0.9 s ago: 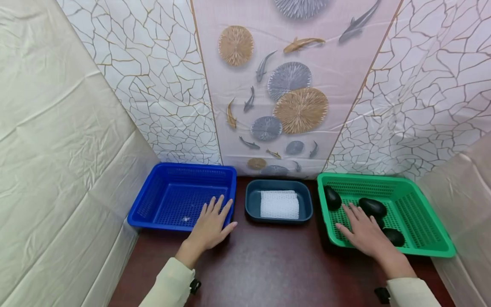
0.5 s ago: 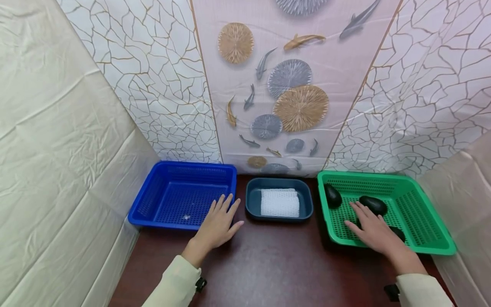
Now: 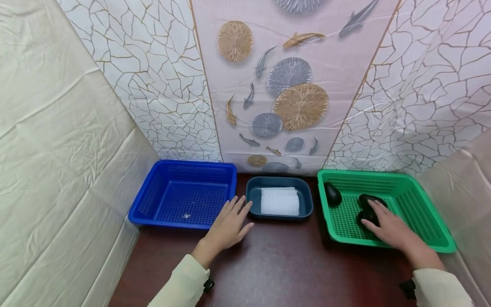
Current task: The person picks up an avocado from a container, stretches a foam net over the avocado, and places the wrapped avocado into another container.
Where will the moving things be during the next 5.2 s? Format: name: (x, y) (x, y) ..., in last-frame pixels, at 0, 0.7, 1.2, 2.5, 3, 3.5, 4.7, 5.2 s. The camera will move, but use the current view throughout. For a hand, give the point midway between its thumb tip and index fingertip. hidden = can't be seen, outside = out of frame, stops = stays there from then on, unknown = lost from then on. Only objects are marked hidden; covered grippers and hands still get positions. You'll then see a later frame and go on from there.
dark green avocado: (391, 233) (391, 233) (391, 233) hidden (386, 227) (386, 221) (353, 211) (332, 215)
left hand: (258, 212) (267, 215) (270, 218) (267, 214) stops
right hand: (368, 209) (389, 208) (387, 219) unknown

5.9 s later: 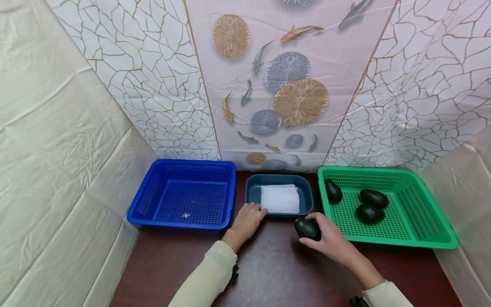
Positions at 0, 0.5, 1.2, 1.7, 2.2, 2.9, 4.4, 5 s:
dark green avocado: (308, 229) (302, 237) (300, 244) (300, 245) (300, 243) (300, 241) stops
left hand: (268, 211) (268, 212) (268, 212) (268, 212) (268, 212) (268, 212) (272, 203) (275, 199)
right hand: (306, 226) (301, 234) (301, 240) (301, 240) (301, 240) (303, 237) (303, 222) (299, 205)

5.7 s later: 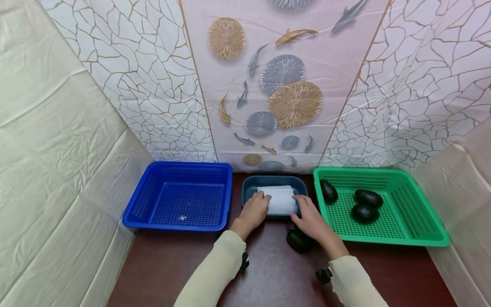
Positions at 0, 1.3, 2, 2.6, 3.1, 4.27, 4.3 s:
left hand: (273, 202) (270, 194) (274, 198) (286, 197) (286, 195) (280, 193) (280, 193)
right hand: (296, 203) (303, 197) (301, 199) (299, 202) (297, 209) (299, 216) (299, 216)

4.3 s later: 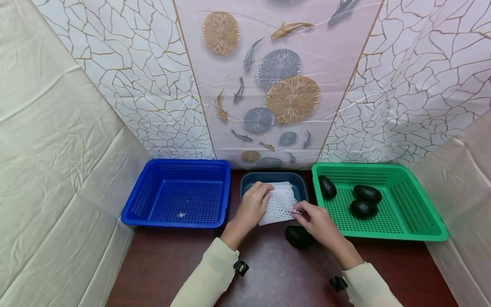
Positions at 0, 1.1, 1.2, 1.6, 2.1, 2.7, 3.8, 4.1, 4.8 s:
left hand: (277, 190) (285, 202) (284, 200) (282, 197) (276, 190) (273, 191) (284, 199) (281, 200) (274, 197)

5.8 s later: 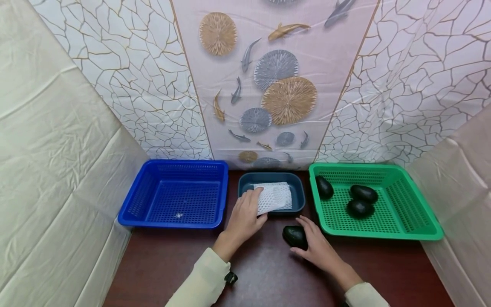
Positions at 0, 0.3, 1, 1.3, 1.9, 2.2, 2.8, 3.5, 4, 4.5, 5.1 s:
dark green avocado: (296, 237) (296, 237) (295, 236) (294, 229) (303, 209) (303, 202) (299, 203) (292, 206) (288, 207) (284, 209) (278, 211)
white foam net sleeve: (271, 200) (270, 201) (269, 200) (269, 199) (268, 199) (269, 200) (273, 203) (277, 206) (277, 207) (275, 209) (272, 211)
left hand: (269, 198) (268, 198) (267, 199) (266, 198) (266, 198) (267, 200) (271, 201) (276, 202) (278, 204) (282, 206) (285, 208)
right hand: (298, 232) (299, 232) (298, 232) (297, 227) (305, 208) (306, 202) (300, 202) (295, 205) (295, 205) (293, 207) (286, 210)

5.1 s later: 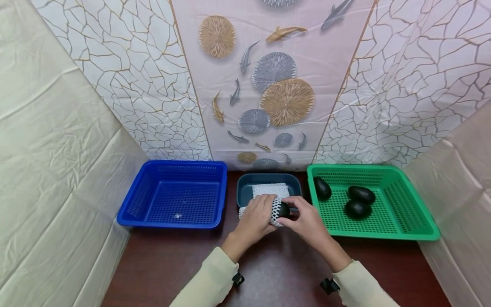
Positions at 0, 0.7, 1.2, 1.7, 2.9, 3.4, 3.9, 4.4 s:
dark green avocado: (276, 211) (279, 211) (280, 208) (278, 208) (271, 212) (261, 205) (232, 191) (207, 183)
white foam net sleeve: (270, 211) (274, 212) (275, 209) (273, 209) (271, 212) (264, 205) (234, 190) (209, 182)
left hand: (283, 208) (285, 210) (274, 202) (275, 205) (279, 209) (268, 204) (241, 187) (215, 181)
right hand: (284, 210) (286, 209) (293, 205) (293, 205) (281, 208) (284, 200) (271, 203) (253, 207)

